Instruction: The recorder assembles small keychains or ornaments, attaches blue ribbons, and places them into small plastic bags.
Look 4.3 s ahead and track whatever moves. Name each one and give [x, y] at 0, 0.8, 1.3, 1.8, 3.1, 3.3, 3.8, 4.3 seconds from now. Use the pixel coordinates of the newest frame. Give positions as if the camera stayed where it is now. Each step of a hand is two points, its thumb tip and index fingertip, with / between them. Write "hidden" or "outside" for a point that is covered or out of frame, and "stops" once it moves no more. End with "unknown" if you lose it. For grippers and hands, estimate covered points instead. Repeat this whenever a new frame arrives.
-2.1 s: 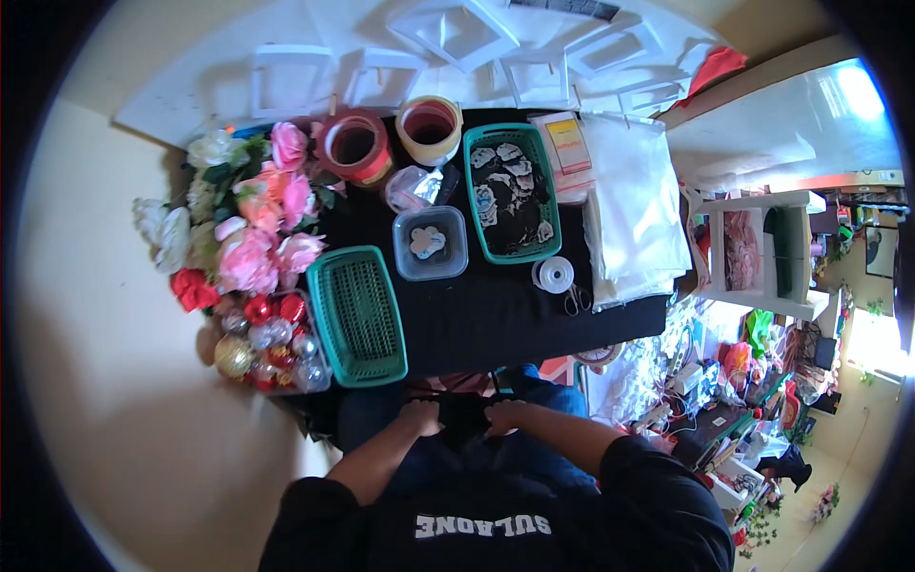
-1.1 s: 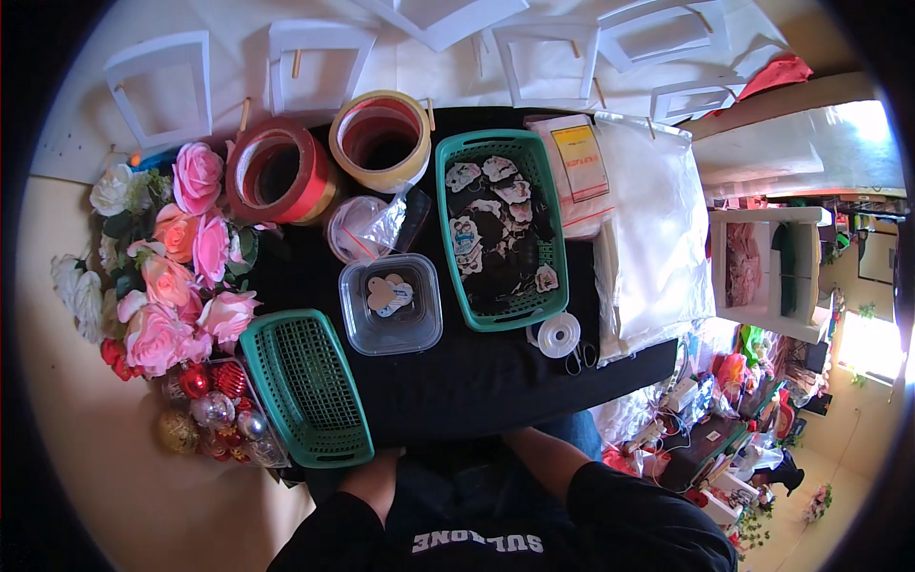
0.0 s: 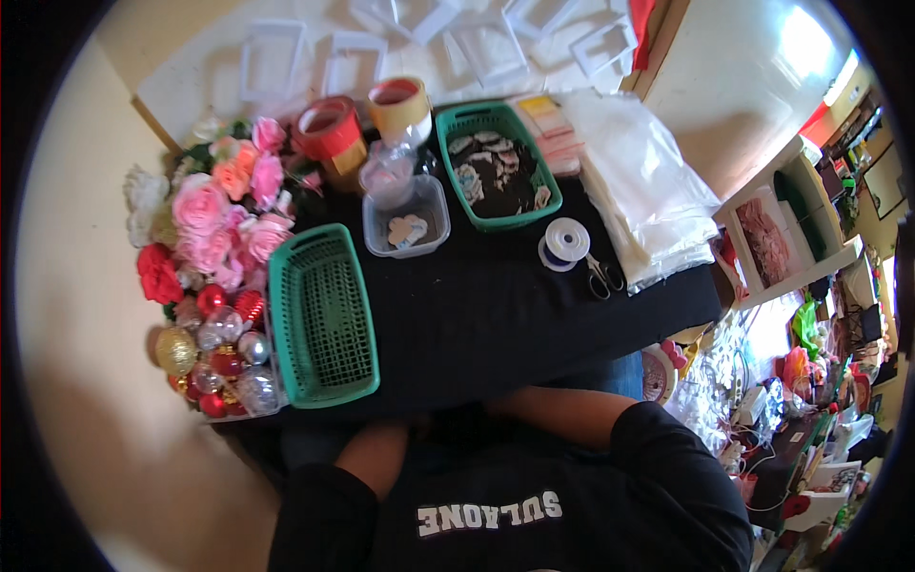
left hand: [442, 437]/[430, 421] [361, 421]/[357, 413] [310, 397]/[313, 402] [307, 393]/[304, 398] [245, 411]/[277, 405] [234, 410]/[273, 403] [233, 406]/[271, 403] [231, 404]/[261, 390]
right hand: [459, 396]/[463, 380] [566, 332]/[575, 324] [568, 320]/[580, 318] [567, 319]/[580, 322] [567, 319]/[579, 321] [568, 319]/[579, 323] [568, 321]/[578, 327] [574, 329]/[588, 340]

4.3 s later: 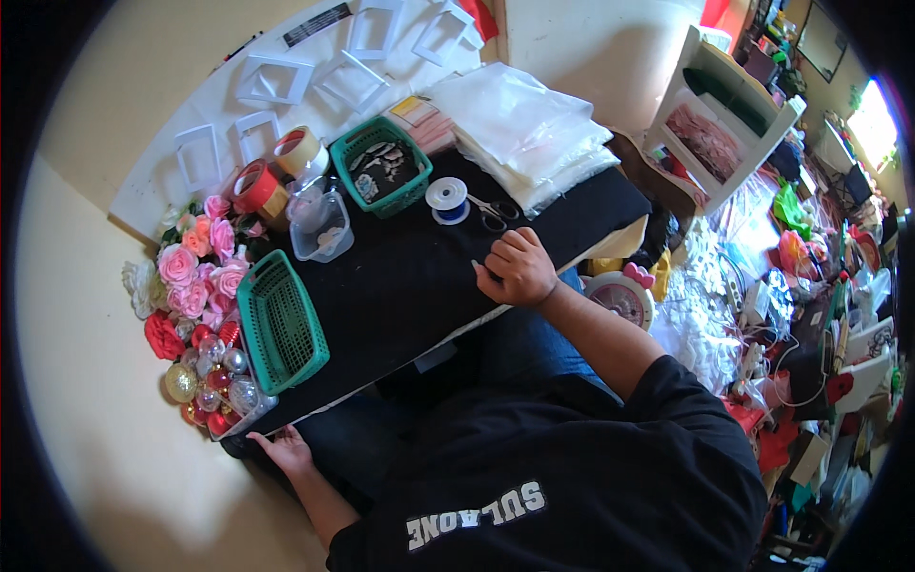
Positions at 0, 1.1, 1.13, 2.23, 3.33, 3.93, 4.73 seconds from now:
left hand: [245, 435]/[269, 418] [247, 437]/[268, 419] [248, 436]/[269, 420] [271, 436]/[281, 442] [396, 193]/[376, 188] [390, 186]/[376, 183] [404, 320]/[398, 303]

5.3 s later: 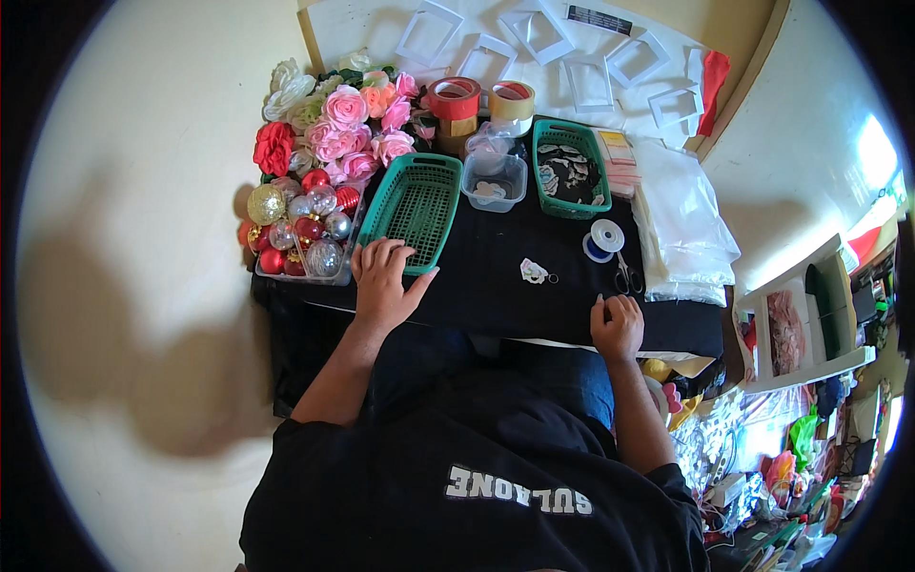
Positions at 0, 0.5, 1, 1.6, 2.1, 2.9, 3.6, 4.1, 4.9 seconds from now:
left hand: [431, 273]/[411, 255] [437, 276]/[418, 266] [433, 253]/[417, 247] [437, 269]/[413, 242] [300, 560]/[332, 563] [308, 560]/outside [284, 523]/[321, 545] [317, 557]/outside [535, 277]/[536, 252]

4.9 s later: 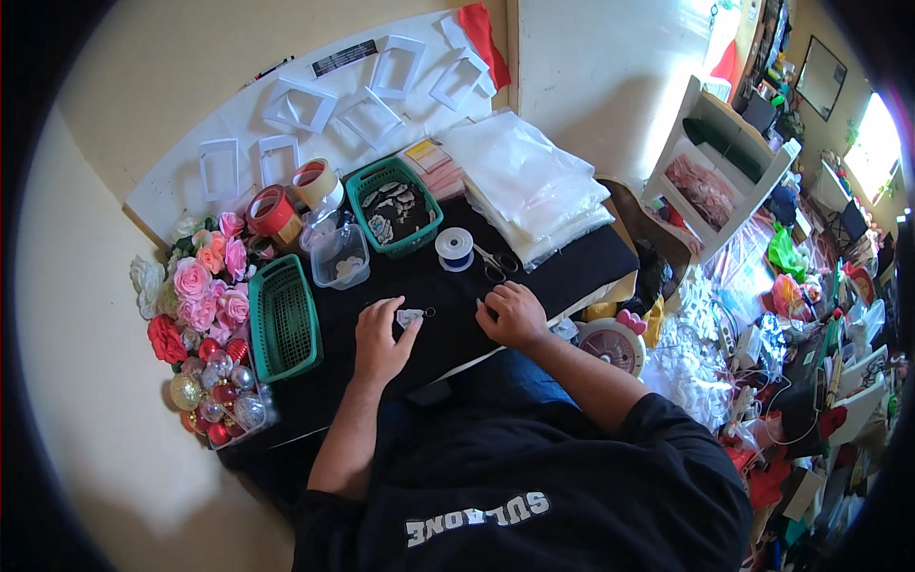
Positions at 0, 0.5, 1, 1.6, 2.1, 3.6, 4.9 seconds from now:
small clear plastic bag: hidden hidden hidden hidden hidden [549, 205] [413, 322]
left hand: [416, 321]/[403, 300] [428, 328]/[405, 313] [426, 328]/[407, 314] [423, 329]/[407, 314] [421, 328]/[407, 314] [418, 325]/[403, 314] [405, 327]/[410, 322]
right hand: [481, 306]/[494, 311] [538, 205]/[548, 199] [525, 205]/[544, 189] [509, 193]/[519, 170] [520, 196]/[524, 182] [539, 211]/[559, 211] [415, 346]/[423, 340]

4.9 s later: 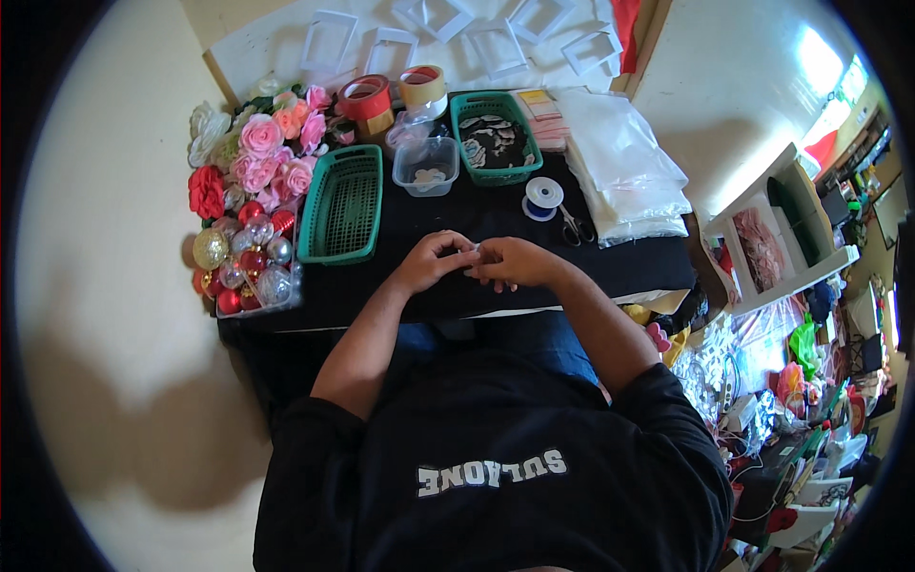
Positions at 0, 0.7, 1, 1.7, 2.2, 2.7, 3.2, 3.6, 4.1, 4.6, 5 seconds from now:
white charm keychain: [475, 253] [475, 253] [475, 253] [495, 238] [494, 232] [483, 236] [473, 234] [459, 245] [470, 245] [461, 260] [461, 260]
small clear plastic bag: [476, 252] [461, 257] [458, 248] [464, 244] [471, 250] [469, 255] [461, 256] [453, 259] [467, 249] stops
right hand: [471, 276]/[478, 273] [480, 250]/[481, 255] [495, 228]/[491, 236] [502, 235]/[511, 228] [502, 223]/[504, 215] [490, 226]/[493, 217] [483, 226]/[490, 226] [472, 235]/[473, 234] [484, 230]/[485, 232] [481, 259]/[483, 254] [479, 252]/[476, 243]

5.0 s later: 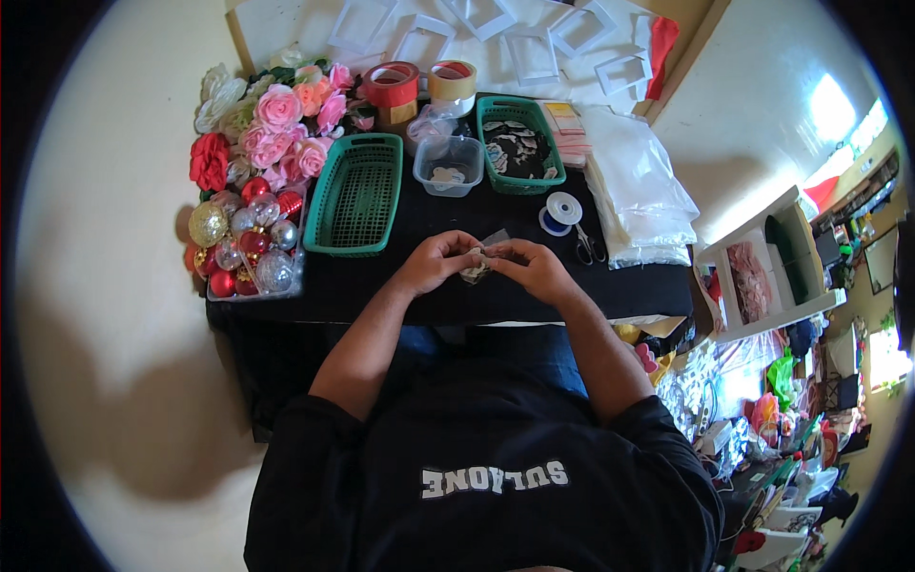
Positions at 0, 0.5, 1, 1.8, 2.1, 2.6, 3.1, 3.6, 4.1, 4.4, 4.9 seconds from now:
white charm keychain: [475, 266] [452, 239] stops
small clear plastic bag: [482, 257] [450, 226] stops
black-handled scissors: [586, 246] [586, 245] [597, 258] [601, 254] [600, 254] [599, 254] [599, 256] [559, 289] [521, 294] stops
white spool of blue ribbon: [560, 213] [560, 213] [560, 213] [565, 226] [553, 225] [553, 225] [554, 228] [544, 238] stops
left hand: [478, 257]/[479, 247] [452, 239]/[446, 227] [488, 243]/[484, 225] [548, 250]/[546, 215] [517, 228]/[530, 205] [515, 233]/[520, 222] [507, 256]/[507, 250] [476, 278]/[473, 271] stops
right hand: [494, 260]/[490, 250] [585, 253]/[593, 245] [584, 272]/[593, 260] [588, 269]/[595, 256] [588, 269]/[595, 255] [589, 268]/[595, 256] [589, 266]/[597, 255] [558, 294]/[551, 278] [515, 292]/[508, 301] [513, 289]/[508, 292] [519, 285]/[509, 290]

